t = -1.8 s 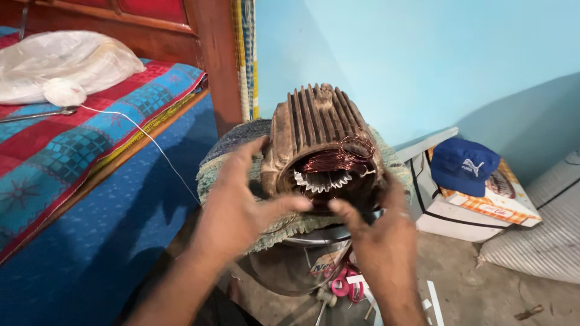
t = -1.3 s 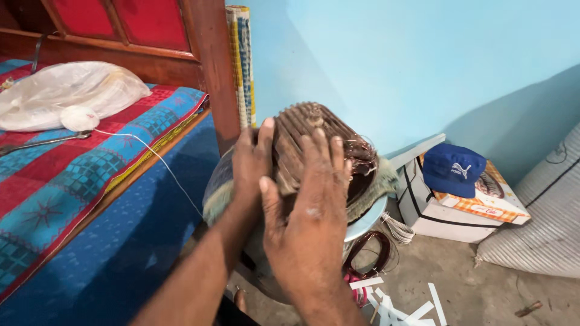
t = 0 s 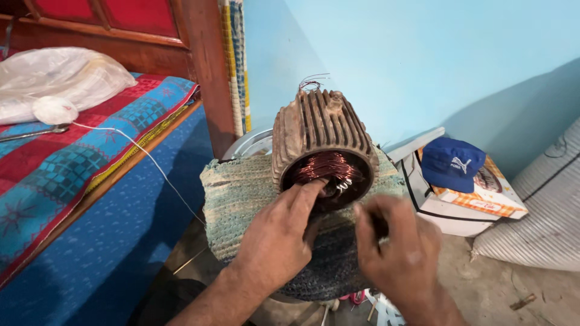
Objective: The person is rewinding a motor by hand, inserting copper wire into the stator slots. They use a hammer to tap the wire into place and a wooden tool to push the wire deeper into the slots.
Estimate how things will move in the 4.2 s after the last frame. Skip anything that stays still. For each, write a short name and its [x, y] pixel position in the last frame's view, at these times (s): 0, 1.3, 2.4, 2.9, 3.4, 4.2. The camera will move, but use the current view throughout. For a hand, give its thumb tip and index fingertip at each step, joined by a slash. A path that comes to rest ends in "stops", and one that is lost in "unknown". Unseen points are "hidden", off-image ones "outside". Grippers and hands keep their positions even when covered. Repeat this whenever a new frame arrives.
left hand: [311, 227]/[317, 183] [308, 213]/[326, 180] [330, 227]/[332, 186] [320, 228]/[325, 194] [334, 226]/[331, 203] [291, 223]/[295, 199]
right hand: [355, 199]/[371, 194] [330, 223]/[343, 215] [329, 227]/[348, 217] [360, 224]/[363, 223] [354, 213]/[358, 217] [371, 207]/[371, 198]

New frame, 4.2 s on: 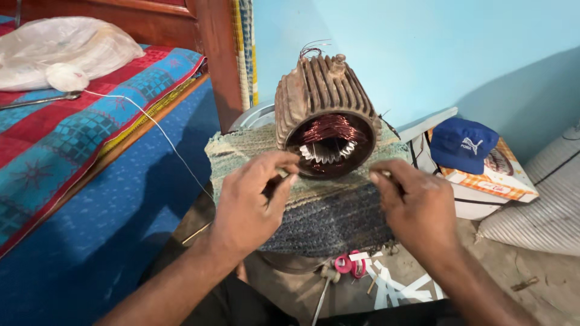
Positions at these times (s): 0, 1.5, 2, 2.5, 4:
ribbed motor stator housing: [327, 118] [325, 106] [324, 104] [321, 95] [320, 104]
left hand: [290, 179]/[294, 155] [326, 165]/[328, 145] [314, 169]/[263, 105] [319, 152]/[273, 99] [319, 166]/[268, 110]
right hand: [367, 170]/[367, 162] [347, 174]/[354, 172] [350, 149]/[373, 125] [330, 148]/[351, 120] [324, 290]/[329, 287]

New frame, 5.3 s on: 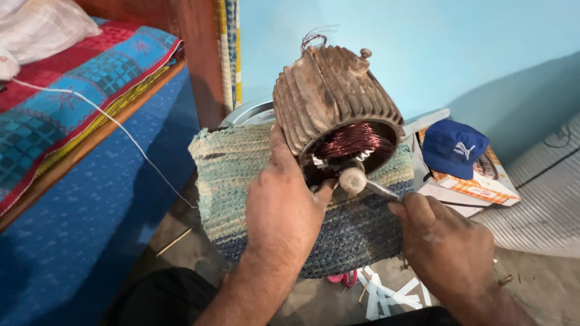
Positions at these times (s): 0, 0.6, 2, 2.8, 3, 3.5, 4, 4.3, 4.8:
ribbed motor stator housing: [336, 116] [340, 117] [349, 117] [349, 116] [348, 117] [344, 120] [362, 141] [362, 145] [368, 144]
green and blue woven mat: [304, 195] [304, 195] [304, 195] [304, 195] [304, 195] [326, 205] [324, 219] [340, 200] [340, 200]
small metal-handled mallet: [370, 185] [401, 210] [441, 199] [446, 204] [485, 122] [443, 78] [392, 164] [479, 268] [437, 233]
left hand: [327, 191]/[267, 126] [313, 186]/[275, 130] [347, 189]/[315, 95] [355, 177]/[273, 93] [330, 167]/[286, 109] [292, 142]/[290, 109] [310, 90]/[321, 108] [277, 76]/[281, 86] [371, 218]/[303, 129]
right hand: [398, 214]/[415, 224] [398, 274]/[385, 268] [431, 246]/[433, 237] [443, 209]/[461, 208] [436, 151]/[425, 166] [416, 93]/[399, 111] [360, 208]/[369, 192] [408, 272]/[397, 260] [456, 270]/[461, 249]

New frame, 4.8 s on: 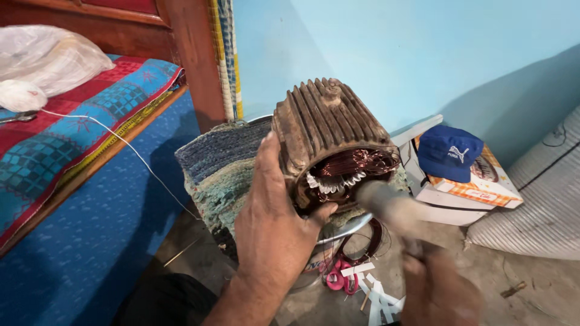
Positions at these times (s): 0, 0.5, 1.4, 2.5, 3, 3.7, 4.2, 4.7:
small metal-handled mallet: [402, 225] [382, 215] [342, 214] [360, 207] [363, 208] [439, 269] [440, 281] [440, 281]
left hand: [336, 211]/[264, 135] [344, 207]/[272, 134] [339, 203]/[278, 146] [322, 197]/[263, 145] [319, 196]/[268, 144] [309, 212]/[260, 162] [311, 239]/[298, 229] [290, 82]/[286, 81]
right hand: [419, 257]/[425, 239] [382, 255]/[366, 260] [348, 261]/[347, 262] [385, 253]/[398, 234] [404, 254]/[419, 242] [447, 286]/[456, 292] [414, 203]/[428, 186] [357, 160]/[364, 98]

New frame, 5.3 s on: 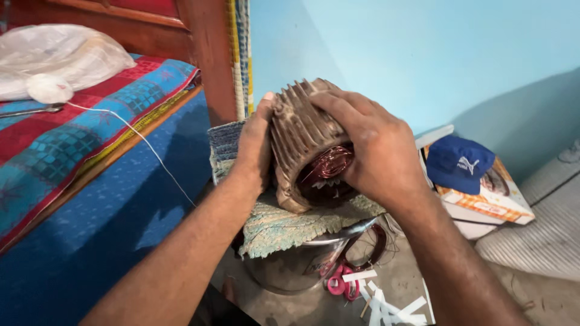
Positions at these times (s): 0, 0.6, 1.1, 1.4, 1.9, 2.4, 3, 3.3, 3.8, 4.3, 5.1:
ribbed motor stator housing: [313, 145] [323, 151] stops
copper wire coil: [365, 246] [365, 246] [377, 250] [372, 250] [381, 250] [386, 244] [426, 255] outside [391, 296] [391, 309] outside
copper wire coil: [367, 244] [367, 244] [378, 246] [374, 245] [379, 238] [381, 232] [375, 236] [380, 242] [393, 257] stops
left hand: [264, 100]/[288, 107] outside [364, 259]/[370, 239] [378, 276]/[391, 270] [381, 254]/[383, 247] [390, 233]/[388, 232] [382, 221]/[374, 222] [389, 228]/[384, 224] [385, 231]/[401, 266] [325, 272]/[362, 293] [322, 299]/[334, 308]
right hand: [342, 148]/[318, 95] [423, 251]/[401, 255] [370, 263]/[370, 268] [372, 257]/[367, 259] [390, 249]/[378, 249] [390, 238]/[380, 240] [432, 270]/[424, 265] outside [447, 319]/[433, 315] [423, 295]/[414, 311] [431, 302]/[404, 321]

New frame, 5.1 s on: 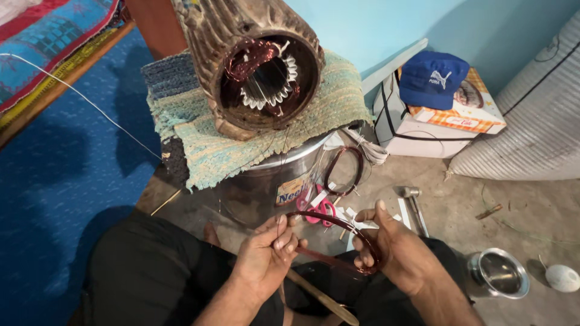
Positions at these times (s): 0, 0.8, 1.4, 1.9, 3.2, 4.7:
copper wire coil: [331, 243] [345, 223] [351, 233] [331, 232] [360, 213] [265, 184]
left hand: [282, 217]/[292, 223] [308, 225]/[309, 214] [351, 210]/[354, 218] [325, 207]/[329, 222] [367, 264]/[356, 244] [204, 121]/[221, 163]
right hand: [383, 205]/[361, 226] [382, 202]/[370, 197] [376, 196]/[364, 196] [358, 226]/[357, 221] [392, 236]/[384, 242] [288, 155]/[295, 140]

